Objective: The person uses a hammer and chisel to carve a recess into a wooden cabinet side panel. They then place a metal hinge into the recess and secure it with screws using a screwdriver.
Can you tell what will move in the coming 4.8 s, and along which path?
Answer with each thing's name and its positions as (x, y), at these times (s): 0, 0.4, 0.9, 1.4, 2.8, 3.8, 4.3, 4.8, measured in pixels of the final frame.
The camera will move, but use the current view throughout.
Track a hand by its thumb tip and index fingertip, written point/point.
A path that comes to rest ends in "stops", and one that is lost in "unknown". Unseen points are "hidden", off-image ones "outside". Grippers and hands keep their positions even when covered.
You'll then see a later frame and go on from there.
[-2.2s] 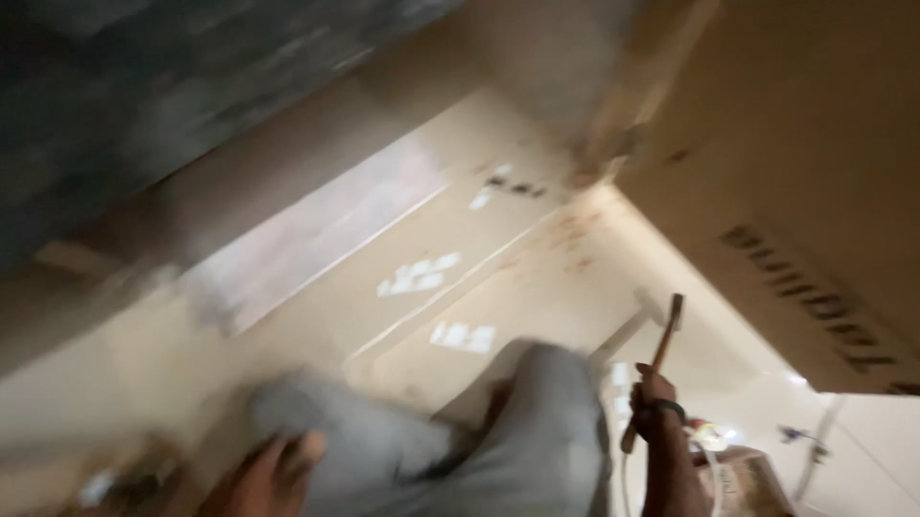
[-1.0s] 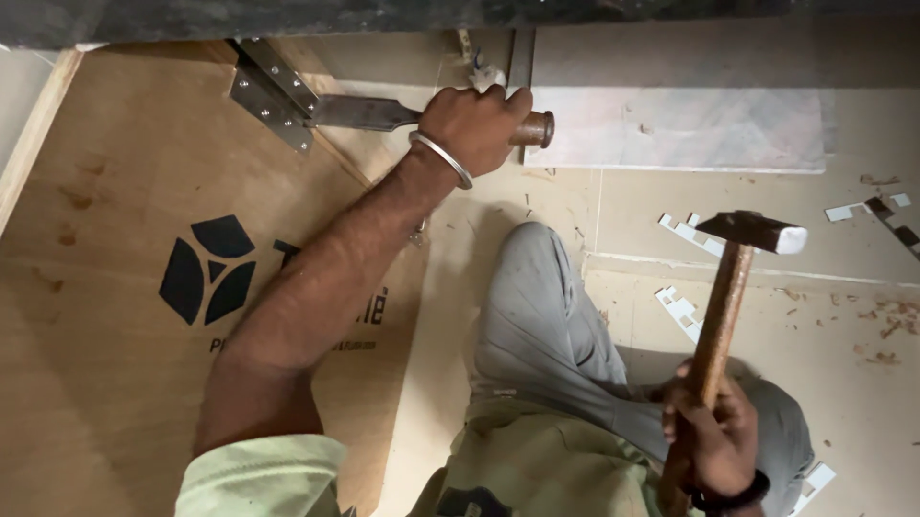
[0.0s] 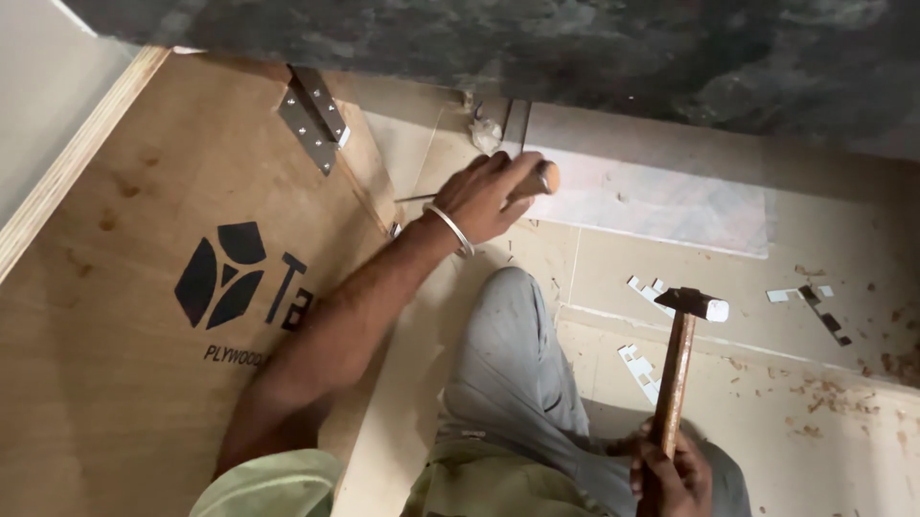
wooden-handled hammer: (673, 385) (652, 377) (657, 383) (672, 388) (649, 377) (590, 291) (581, 309) (660, 320)
wooden-handled chisel: (482, 188) (456, 171) (451, 153) (454, 149) (457, 152) (466, 162) (461, 157) (452, 164)
left hand: (527, 202)/(532, 163) (526, 174)/(553, 156) (520, 170)/(547, 145) (519, 148)/(541, 130) (512, 168)/(526, 150) (514, 173)/(528, 154) (507, 175)/(521, 160) (498, 175)/(512, 158)
right hand: (648, 447)/(643, 429) (635, 441)/(629, 421) (636, 449)/(630, 421) (638, 449)/(634, 424) (642, 407)/(636, 380) (567, 315)/(555, 330) (598, 332)/(580, 347) (622, 333)/(608, 349)

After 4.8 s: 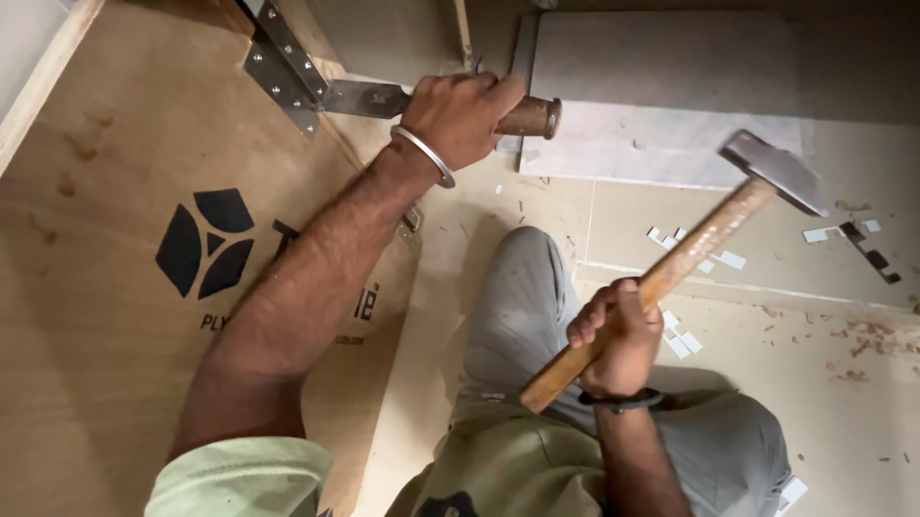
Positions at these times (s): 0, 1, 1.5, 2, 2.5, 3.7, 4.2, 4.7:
wooden-handled hammer: (673, 267) (669, 269) (631, 248) (612, 246) (599, 260) (653, 267) (768, 306) (699, 269)
wooden-handled chisel: (438, 108) (415, 103) (441, 108) (434, 112) (434, 104) (429, 112) stops
left hand: (491, 116)/(505, 95) (488, 110)/(494, 96) (491, 109)/(497, 95) (489, 113)/(504, 88) (489, 106)/(500, 87) (482, 116)/(498, 89) (481, 119)/(496, 90) (484, 123)/(490, 107)
right hand: (631, 283)/(615, 301) (611, 284)/(606, 293) (611, 276)/(575, 294) (589, 274)/(568, 280) (581, 282)/(560, 284) (587, 286)/(587, 293) (687, 309)/(666, 316) (618, 295)/(615, 313)

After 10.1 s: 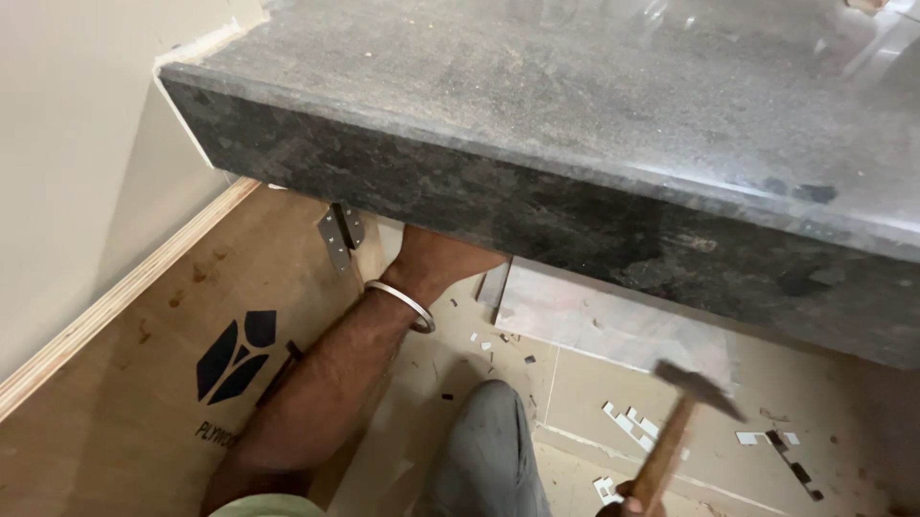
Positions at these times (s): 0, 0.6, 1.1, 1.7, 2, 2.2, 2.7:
wooden-handled hammer: (661, 457) (560, 390) (561, 393) (701, 454) (557, 412) (680, 495) (570, 394)
left hand: (512, 227)/(501, 209) (543, 243)/(520, 198) (538, 243)/(516, 216) (528, 234)/(522, 200) (515, 239)/(519, 223) (530, 246)/(524, 213) (526, 249)/(521, 200)
right hand: (635, 489)/(629, 488) (525, 411)/(517, 419) (517, 423)/(518, 415) (609, 439)/(599, 449) (515, 435)/(507, 440) (666, 457)/(632, 475) (547, 404)/(546, 404)

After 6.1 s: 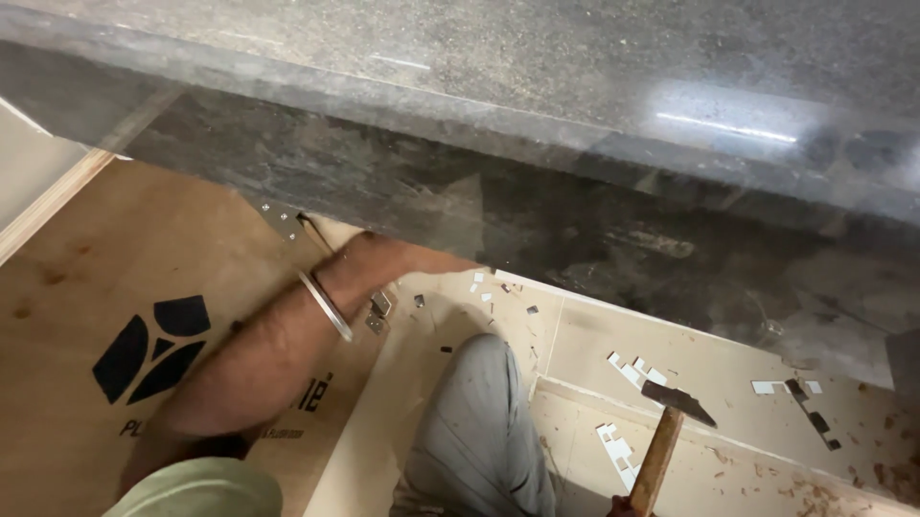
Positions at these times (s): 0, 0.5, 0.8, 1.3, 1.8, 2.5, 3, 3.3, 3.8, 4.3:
wooden-handled hammer: hidden hidden hidden hidden (418, 467) (418, 467) (418, 467) (398, 482) (429, 491) (467, 497)
wooden-handled chisel: hidden (421, 298) (374, 378) (350, 424) (334, 415) (353, 424) (369, 404) (430, 373) (452, 357) (484, 442)
left hand: (473, 267)/(479, 228) (466, 321)/(467, 290) (419, 399)/(416, 366) (398, 425)/(384, 429) (381, 452)/(380, 420) (393, 451)/(400, 424) (416, 431)/(418, 396) (470, 402)/(473, 373) (475, 390)/(488, 368) (520, 497)/(527, 454)

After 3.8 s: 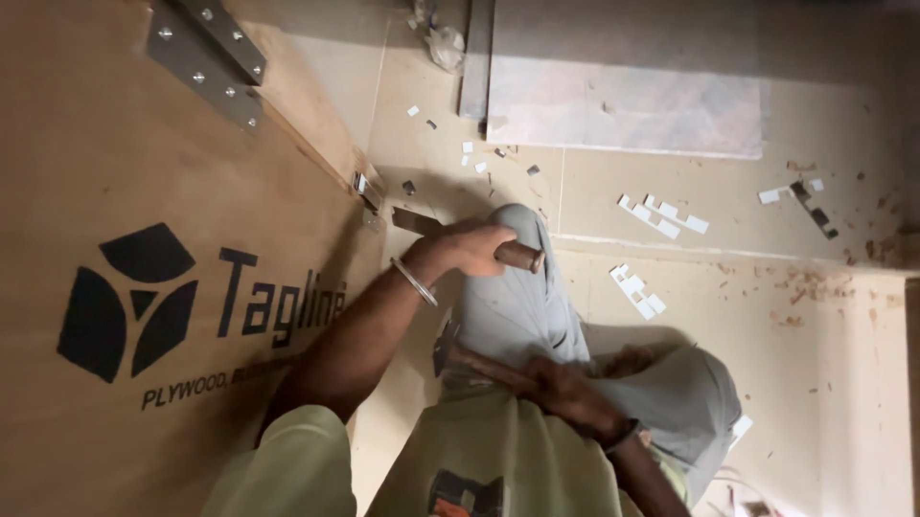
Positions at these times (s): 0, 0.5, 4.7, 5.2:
wooden-handled hammer: (515, 379) (566, 378) (633, 349) (619, 321)
wooden-handled chisel: (469, 240) (524, 315) hidden (478, 183)
left hand: (500, 268)/(508, 243) (572, 357)/(568, 317) unknown
right hand: (523, 391)/(528, 387) (533, 392)/(532, 374) (602, 305)/(595, 308) (568, 304)/(565, 307)

